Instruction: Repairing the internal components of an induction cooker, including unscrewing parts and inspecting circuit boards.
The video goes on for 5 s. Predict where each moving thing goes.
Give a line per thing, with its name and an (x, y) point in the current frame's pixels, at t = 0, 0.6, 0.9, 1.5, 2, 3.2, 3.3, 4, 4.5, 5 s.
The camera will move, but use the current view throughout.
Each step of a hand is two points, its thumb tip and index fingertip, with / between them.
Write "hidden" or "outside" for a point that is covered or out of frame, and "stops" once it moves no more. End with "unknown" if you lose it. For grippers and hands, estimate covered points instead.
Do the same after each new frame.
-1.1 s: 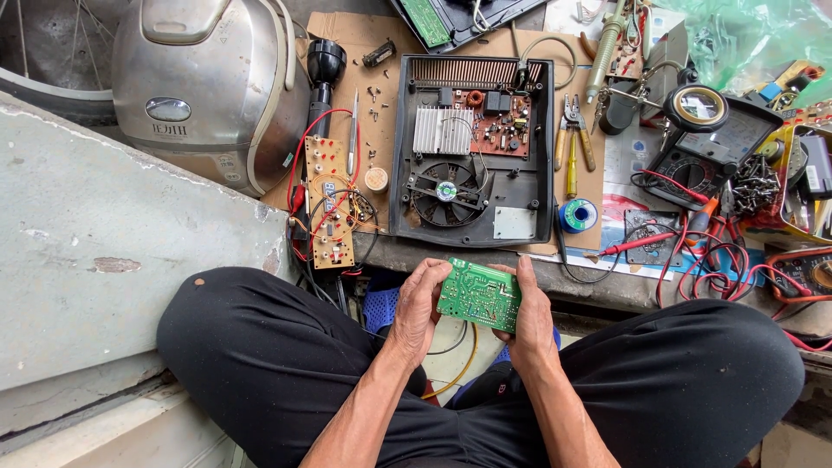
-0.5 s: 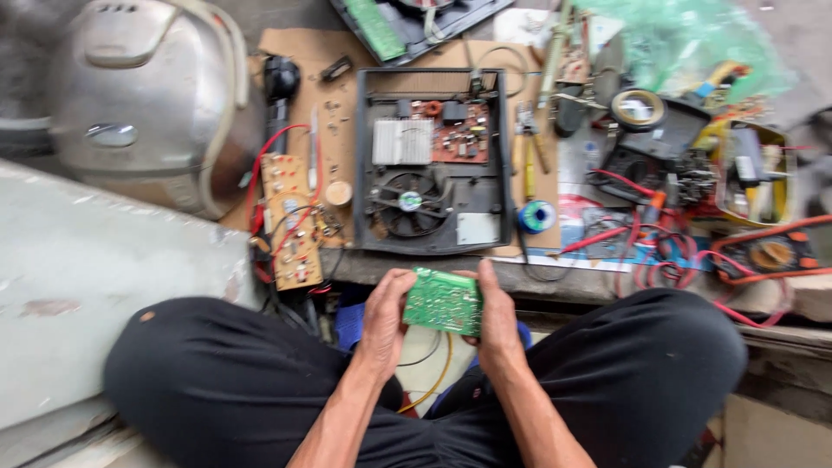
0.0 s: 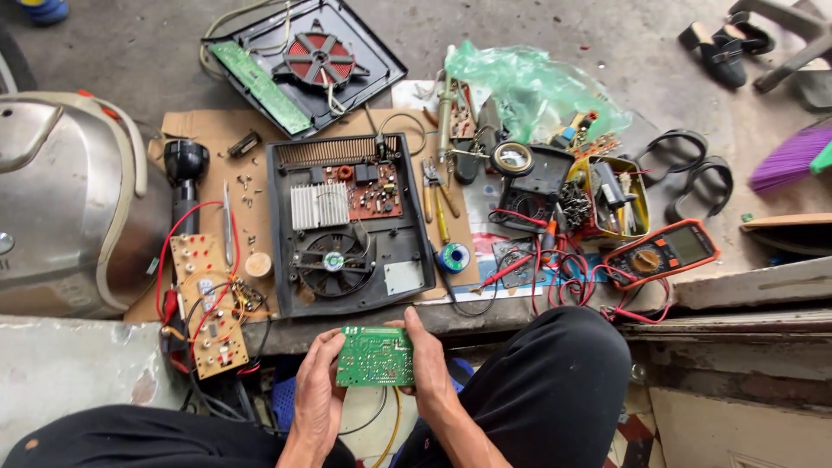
green circuit board with heatsink: (376, 358) (375, 354) (373, 355) (372, 356) (371, 354) (371, 354) (371, 353) (361, 359) (338, 373) (358, 338)
left hand: (336, 340)/(350, 335) (337, 338)/(350, 337) (338, 337)/(348, 337) (343, 338)/(347, 337) (339, 337)/(346, 335) (336, 334)/(344, 335) (336, 334)/(344, 336) (318, 329)/(331, 340) (298, 317)/(310, 343) (336, 349)/(343, 324)
right hand: (413, 310)/(383, 329) (413, 309)/(386, 326) (409, 309)/(384, 326) (406, 308)/(382, 328) (404, 308)/(382, 328) (405, 307)/(382, 328) (404, 307)/(381, 329) (396, 312)/(366, 338) (372, 356)/(339, 371) (364, 388)/(376, 319)

